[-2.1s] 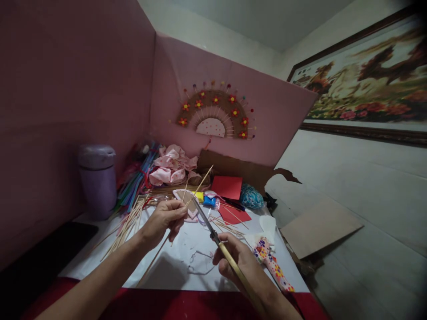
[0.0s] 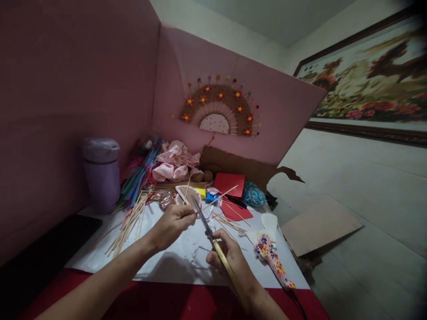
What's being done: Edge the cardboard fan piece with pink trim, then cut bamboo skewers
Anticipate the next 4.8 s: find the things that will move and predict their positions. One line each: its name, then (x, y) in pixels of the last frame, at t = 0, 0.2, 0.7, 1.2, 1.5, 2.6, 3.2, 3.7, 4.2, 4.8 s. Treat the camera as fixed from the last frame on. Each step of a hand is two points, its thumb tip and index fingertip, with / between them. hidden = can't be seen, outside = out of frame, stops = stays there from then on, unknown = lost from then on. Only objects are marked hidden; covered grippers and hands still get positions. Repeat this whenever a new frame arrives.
long bamboo skewer: (191, 215) (191, 213) (191, 216) (191, 215) (191, 216) (189, 214) (190, 219) (189, 216) (189, 222) (182, 211)
left hand: (198, 215)/(192, 227) (195, 215)/(193, 224) (199, 216)/(193, 225) (195, 217)/(194, 227) (200, 211)/(194, 223) (192, 216)/(194, 223) (199, 212)/(195, 221) (196, 212)/(190, 223) (196, 214)/(189, 219) (194, 201)/(188, 210)
right hand: (204, 256)/(210, 246) (205, 252)/(211, 244) (203, 260)/(211, 247) (205, 254)/(212, 246) (203, 259)/(211, 246) (203, 255)/(211, 248) (203, 259)/(213, 250) (200, 260)/(211, 250) (206, 263)/(215, 251) (219, 258)/(213, 238)

